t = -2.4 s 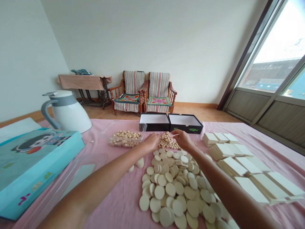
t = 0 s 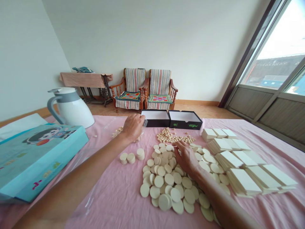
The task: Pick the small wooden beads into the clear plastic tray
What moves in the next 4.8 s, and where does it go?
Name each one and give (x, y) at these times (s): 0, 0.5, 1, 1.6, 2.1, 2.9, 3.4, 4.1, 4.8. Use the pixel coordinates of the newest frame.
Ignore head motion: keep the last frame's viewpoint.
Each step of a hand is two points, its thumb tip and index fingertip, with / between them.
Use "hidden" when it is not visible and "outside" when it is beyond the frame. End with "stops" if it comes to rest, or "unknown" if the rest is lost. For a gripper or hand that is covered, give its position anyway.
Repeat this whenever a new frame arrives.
left hand: (142, 123)/(144, 123) (158, 139)/(161, 140) (152, 132)/(156, 132) (164, 143)/(168, 145) (165, 145)/(167, 147) (159, 142)/(163, 143) (160, 140)/(163, 140) (159, 142)/(162, 143) (148, 126)/(151, 127)

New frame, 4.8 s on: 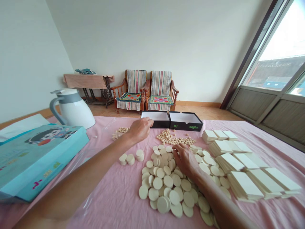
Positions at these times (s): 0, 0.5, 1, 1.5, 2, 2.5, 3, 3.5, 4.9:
left hand: (147, 127)/(150, 128) (158, 140)/(162, 138) (159, 137)/(161, 136) (140, 124)/(142, 123) (159, 140)/(162, 139) (156, 134)/(159, 134) (155, 133)/(158, 133) (161, 138)/(163, 138) (159, 135)/(160, 137)

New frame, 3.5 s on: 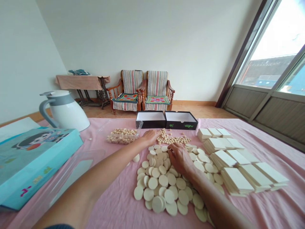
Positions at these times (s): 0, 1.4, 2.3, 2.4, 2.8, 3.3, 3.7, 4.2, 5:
left hand: (156, 138)/(158, 138) (154, 136)/(156, 138) (156, 142)/(158, 143) (157, 141)/(159, 142) (156, 140)/(159, 141) (127, 122)/(129, 121) (156, 140)/(158, 142) (158, 142)/(159, 143) (159, 142)/(158, 143)

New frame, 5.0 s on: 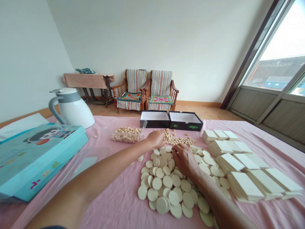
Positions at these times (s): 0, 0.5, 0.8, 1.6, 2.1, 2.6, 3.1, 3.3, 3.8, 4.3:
left hand: (163, 142)/(162, 143) (160, 139)/(160, 139) (135, 121)/(134, 120) (164, 143)/(164, 143) (138, 125)/(139, 124) (136, 177)/(138, 182) (132, 181)/(134, 188) (131, 181)/(134, 186) (129, 180)/(132, 185) (128, 171)/(129, 174)
right hand: (175, 151)/(172, 152) (175, 151)/(172, 153) (175, 151)/(172, 153) (175, 151)/(172, 152) (175, 151)/(172, 153) (176, 142)/(174, 148) (173, 130)/(167, 128) (169, 131)/(164, 131) (168, 136)/(166, 137) (171, 135)/(168, 135)

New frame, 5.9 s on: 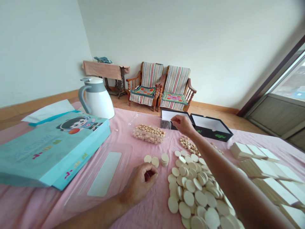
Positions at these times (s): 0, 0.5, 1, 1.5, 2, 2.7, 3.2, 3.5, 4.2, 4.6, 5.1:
left hand: (156, 175)/(157, 177) (160, 179)/(161, 183) (130, 123)/(125, 117) (135, 125)/(134, 127) (137, 127)/(135, 127) (142, 130)/(143, 130) (142, 131)/(143, 132) (142, 131)/(143, 132) (141, 132)/(143, 133) (142, 133)/(144, 132) (139, 132)/(143, 127)
right hand: (174, 123)/(171, 122) (186, 137)/(182, 137) (169, 124)/(166, 122) (184, 138)/(180, 138) (182, 128)/(179, 127) (181, 137)/(178, 137) (179, 125)/(176, 124) (190, 141)/(186, 141) (172, 128)/(170, 125) (185, 138)/(183, 140) (189, 145)/(185, 144)

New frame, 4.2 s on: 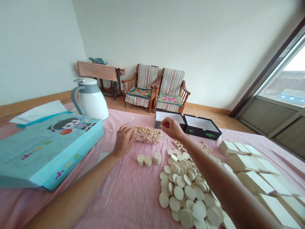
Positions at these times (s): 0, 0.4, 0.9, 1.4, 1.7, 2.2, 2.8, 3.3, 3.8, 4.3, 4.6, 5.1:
small wooden bead: hidden hidden hidden hidden hidden hidden hidden (172, 129) (163, 123) hidden hidden hidden
right hand: (164, 128)/(163, 125) (177, 138)/(175, 139) (181, 144)/(178, 144) (172, 130)/(169, 128) (176, 144)/(173, 145) (167, 130)/(164, 128) (177, 140)/(174, 139) (174, 130)/(171, 129) (166, 125)/(162, 123) (180, 145)/(176, 145) (177, 135)/(173, 134) (173, 130)/(170, 129)

